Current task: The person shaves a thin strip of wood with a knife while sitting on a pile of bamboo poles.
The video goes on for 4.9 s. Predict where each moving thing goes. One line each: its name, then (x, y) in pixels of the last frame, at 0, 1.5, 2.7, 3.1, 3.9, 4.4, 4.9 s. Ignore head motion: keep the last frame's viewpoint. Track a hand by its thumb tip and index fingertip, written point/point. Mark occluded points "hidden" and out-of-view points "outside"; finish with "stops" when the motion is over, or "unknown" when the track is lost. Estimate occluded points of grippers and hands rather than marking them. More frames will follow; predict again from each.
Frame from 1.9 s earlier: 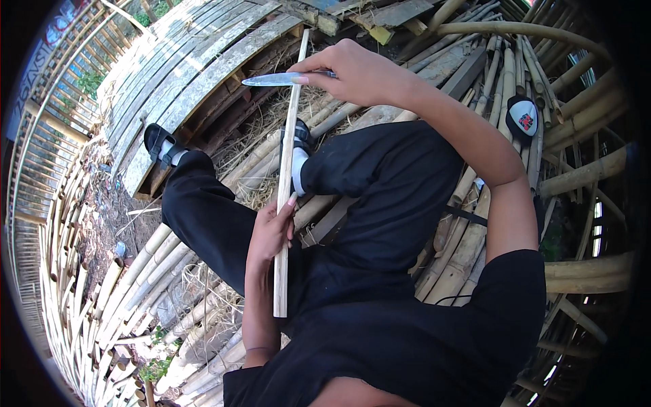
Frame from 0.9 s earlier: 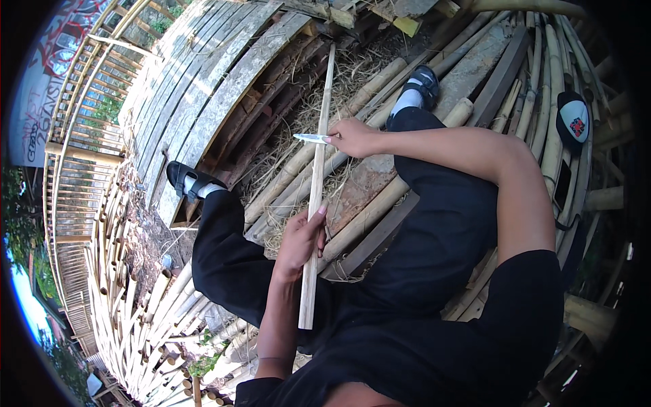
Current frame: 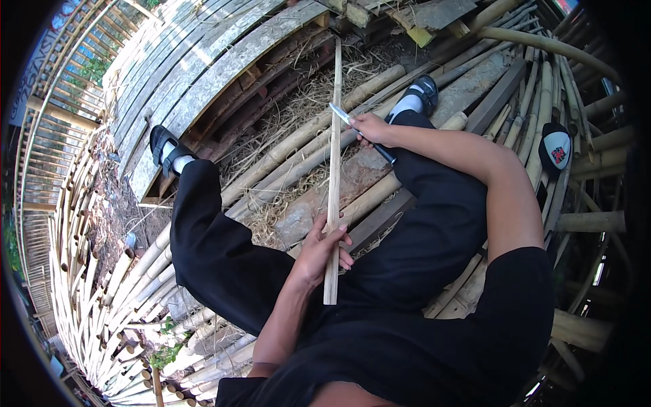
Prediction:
knife with steel blade: (349, 121) (339, 110) (341, 119) (340, 106) (351, 144) (357, 149) (340, 109)
right hand: (345, 123)/(346, 131) (354, 111)/(336, 106) (348, 119)/(357, 127) (348, 111)/(353, 116) (359, 149)/(368, 156) (365, 155)/(374, 164) (345, 114)/(351, 122)

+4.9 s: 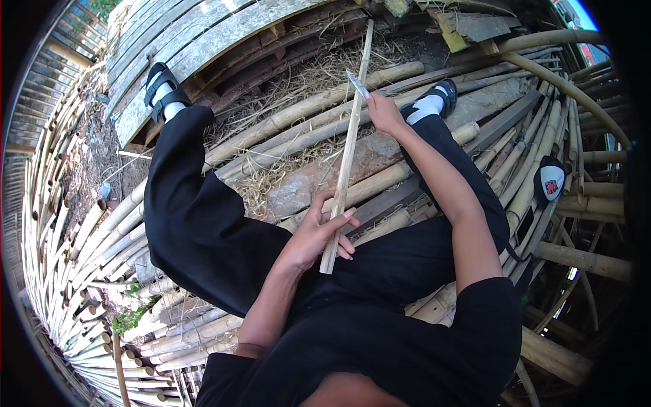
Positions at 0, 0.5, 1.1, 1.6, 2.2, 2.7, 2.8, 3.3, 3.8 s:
knife with steel blade: (361, 89) (352, 101) (332, 139) (363, 84) (359, 70) (363, 86) (362, 94) (366, 111) (374, 114)
left hand: (347, 211)/(339, 198) (330, 207)/(341, 213) (326, 199)/(338, 206) (334, 201)/(343, 213) (331, 198)/(342, 216) (331, 197)/(341, 214) (331, 196)/(341, 213) (331, 196)/(342, 214) (336, 195)/(348, 212)
right hand: (366, 95)/(369, 104) (363, 107)/(368, 116) (346, 143)/(353, 153) (368, 90)/(359, 80) (372, 75)/(363, 64) (377, 95)/(368, 82) (377, 102)/(366, 89) (377, 124)/(369, 107) (388, 123)/(379, 107)

